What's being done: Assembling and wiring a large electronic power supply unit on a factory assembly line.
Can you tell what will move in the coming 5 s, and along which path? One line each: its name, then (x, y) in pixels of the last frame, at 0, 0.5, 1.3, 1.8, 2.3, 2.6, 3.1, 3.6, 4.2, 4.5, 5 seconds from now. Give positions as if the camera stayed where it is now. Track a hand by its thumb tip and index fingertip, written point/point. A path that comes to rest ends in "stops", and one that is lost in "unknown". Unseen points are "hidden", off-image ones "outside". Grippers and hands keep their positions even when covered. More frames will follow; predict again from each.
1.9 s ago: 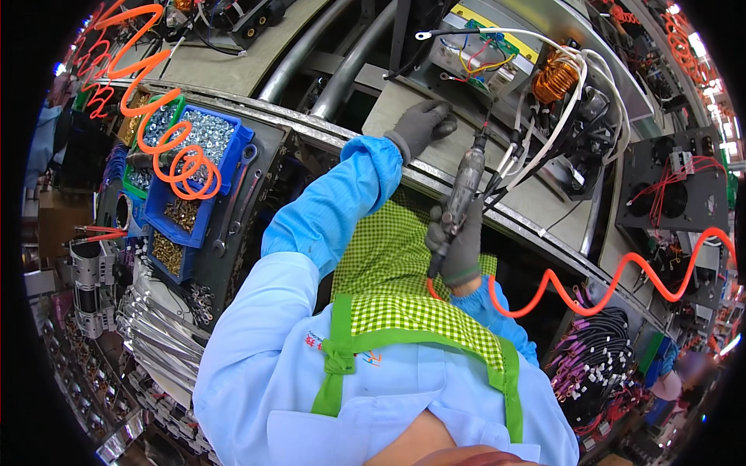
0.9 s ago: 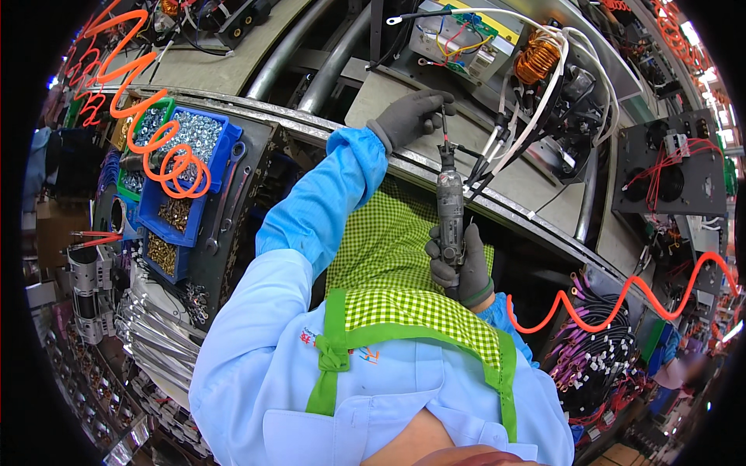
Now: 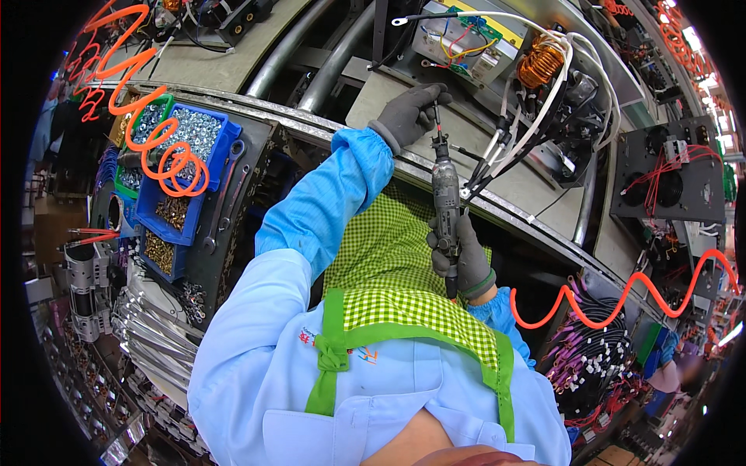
grey pneumatic screwdriver: (445, 196) (445, 200) (456, 183) (451, 173) (435, 165) (467, 236) (600, 242) (600, 105) hidden hidden hidden
power supply chassis with copper coil: (522, 72) (522, 72) (522, 72) (522, 72) (522, 72) (522, 72) (522, 72) (522, 72) (522, 72) (522, 72) (499, 60)
left hand: (432, 89)/(442, 87) (428, 93)/(441, 93) (428, 94)/(427, 73) (429, 98)/(429, 81) (428, 98)/(426, 80) (395, 73)/(380, 58) (367, 57)/(356, 56) (400, 129)/(392, 112) (413, 136)/(407, 123) (539, 248)/(542, 237) (523, 150)/(536, 129)
right hand: (469, 215)/(434, 223) (469, 218)/(432, 227) (479, 192)/(439, 197) (474, 183)/(435, 187) (452, 172)/(415, 174) (461, 273)/(457, 271) (584, 261)/(589, 251) (597, 110)/(607, 110) (600, 100)/(604, 95) (595, 156)/(600, 150) (529, 165)/(552, 144)

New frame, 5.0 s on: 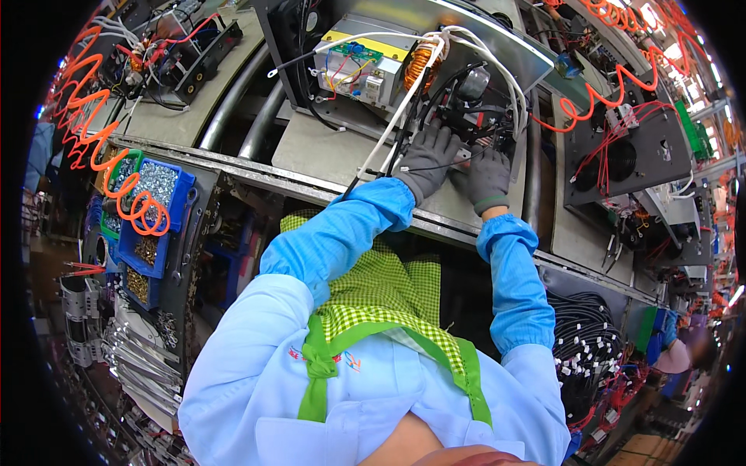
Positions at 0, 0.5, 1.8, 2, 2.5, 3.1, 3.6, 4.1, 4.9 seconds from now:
black and green pneumatic ratchet wrench: hidden hidden hidden hidden (120, 179) (435, 217) (448, 209) (455, 206) (400, 218)
left hand: (445, 158)/(454, 134) (444, 158)/(449, 137) (88, 222)/(84, 223) (123, 161)/(127, 159) (97, 194)/(127, 176) (448, 209)/(456, 218) (461, 208)/(465, 206) (471, 205)/(469, 209) (419, 208)/(416, 224)
right hand: (456, 172)/(476, 146) (457, 169)/(475, 150) (472, 135)/(476, 132) (497, 154)/(507, 145) (499, 129)/(514, 115) (494, 135)/(511, 119) (492, 135)/(514, 117) (495, 134)/(511, 121) (497, 138)/(523, 120)

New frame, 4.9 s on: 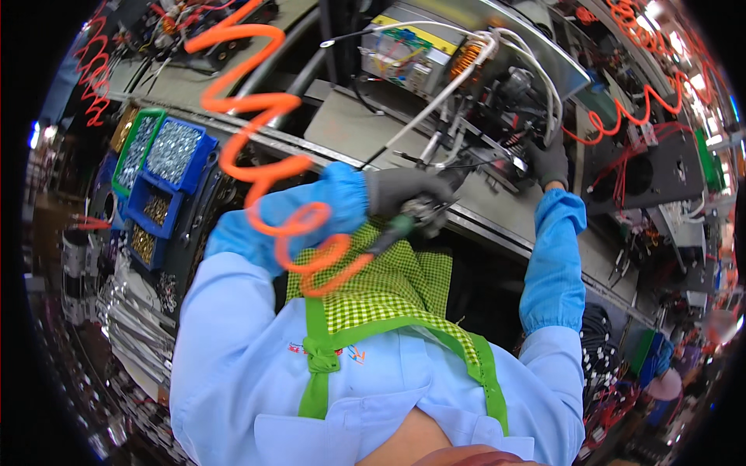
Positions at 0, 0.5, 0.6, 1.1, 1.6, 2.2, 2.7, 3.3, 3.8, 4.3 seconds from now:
black and green pneumatic ratchet wrench: (429, 204) (149, 160) (125, 179) hidden hidden hidden hidden hidden hidden hidden
bunch of thick white and black cables: (429, 116) (429, 116) (429, 116) (429, 116) (429, 116) (455, 95) (457, 110) (449, 107) stops
left hand: (450, 196)/(445, 212) (150, 150)/(164, 146) (145, 160)/(156, 155) (118, 170)/(111, 162) (461, 91)/(444, 17) (466, 73)/(474, 39) (463, 120)/(458, 122) (403, 222)/(398, 220) (496, 413)/(494, 406) (448, 450)/(449, 444)
right hand: (526, 142)/(552, 129) (534, 144)/(552, 131) (534, 149)/(556, 135) (517, 158)/(538, 142) (573, 136)/(585, 126) (444, 124)/(425, 123) (429, 141)/(433, 135) (446, 429)/(456, 420) outside outside

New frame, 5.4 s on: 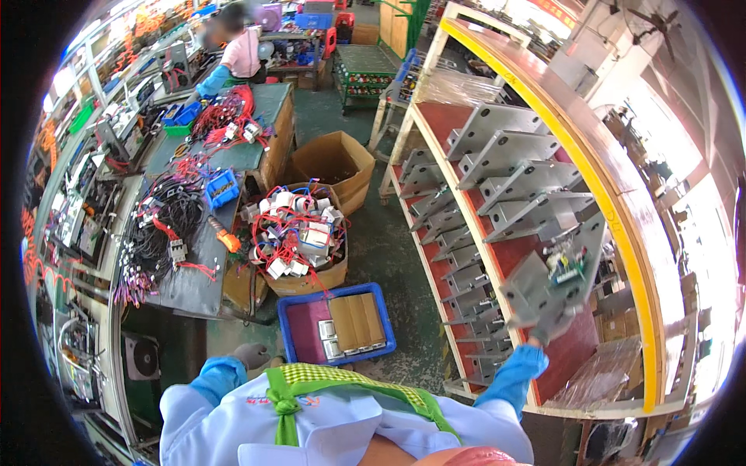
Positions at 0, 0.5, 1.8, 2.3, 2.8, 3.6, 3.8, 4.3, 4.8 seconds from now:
metal panel with green circuit board: (559, 274) (532, 354) (73, 262) hidden hidden (62, 352) (67, 353) (62, 361) hidden
left hand: (269, 356)/(264, 349) (284, 341)/(282, 334) (77, 298)/(72, 290) unknown
right hand: (561, 301)/(568, 298) (575, 390)/(605, 373) (125, 192)/(132, 185) (58, 236)/(59, 227) unknown

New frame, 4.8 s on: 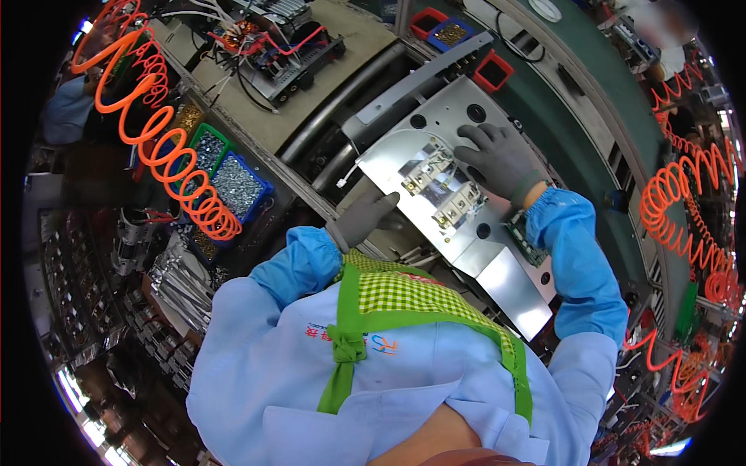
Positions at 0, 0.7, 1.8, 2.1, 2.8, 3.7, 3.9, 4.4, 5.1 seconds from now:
metal panel with green circuit board: (469, 192) (489, 205) (501, 201) (495, 185) (489, 175) (496, 178) (498, 177) (502, 172) (499, 170)
black cable with white connector: hidden hidden hidden hidden hidden (502, 79) (496, 92) (481, 130) (466, 118)
left hand: (398, 195)/(403, 192) (458, 120)/(452, 96) (451, 131)/(437, 98) (454, 138)/(438, 103) (448, 137)/(440, 105) (451, 141)/(460, 125) (468, 151)/(467, 120) (471, 139)/(481, 118) (444, 126)/(440, 124)
right hand: (474, 173)/(462, 159) (528, 274)/(522, 272) (577, 142)/(576, 140) (486, 116)/(489, 93) (464, 106)/(468, 79) (520, 97)/(501, 92) (501, 133)/(483, 128) (486, 123)/(475, 104) (475, 115)/(480, 109)

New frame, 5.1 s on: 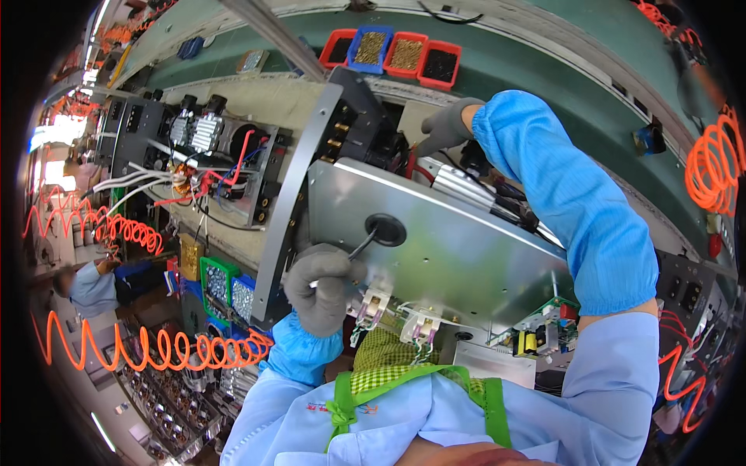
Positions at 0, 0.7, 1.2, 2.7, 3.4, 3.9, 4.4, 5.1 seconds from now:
black cable with white connector: (359, 247) (355, 254) (362, 258) (356, 262) (383, 296) (383, 296) (389, 306) (351, 286)
red and black wire with white connector: (413, 163) (426, 138) (411, 209) (357, 271) (374, 281) (382, 293) (392, 286) (357, 255)
multicoloured wire harness with white connector: hidden hidden hidden (518, 111) (475, 50) hidden hidden (407, 222)
left hand: (329, 286)/(340, 260) (363, 266)/(366, 247) (377, 262)/(374, 242) (330, 245)/(337, 221) (300, 280)/(343, 210) (403, 242)/(403, 219) (431, 249)/(412, 217) (418, 242)/(398, 216)
right hand: (427, 152)/(435, 133) (442, 107)/(416, 109) (436, 214)/(402, 188) (519, 110)/(510, 100) (483, 37)/(459, 30) (428, 178)/(409, 171) (447, 197)/(421, 184) (458, 201)/(433, 188)

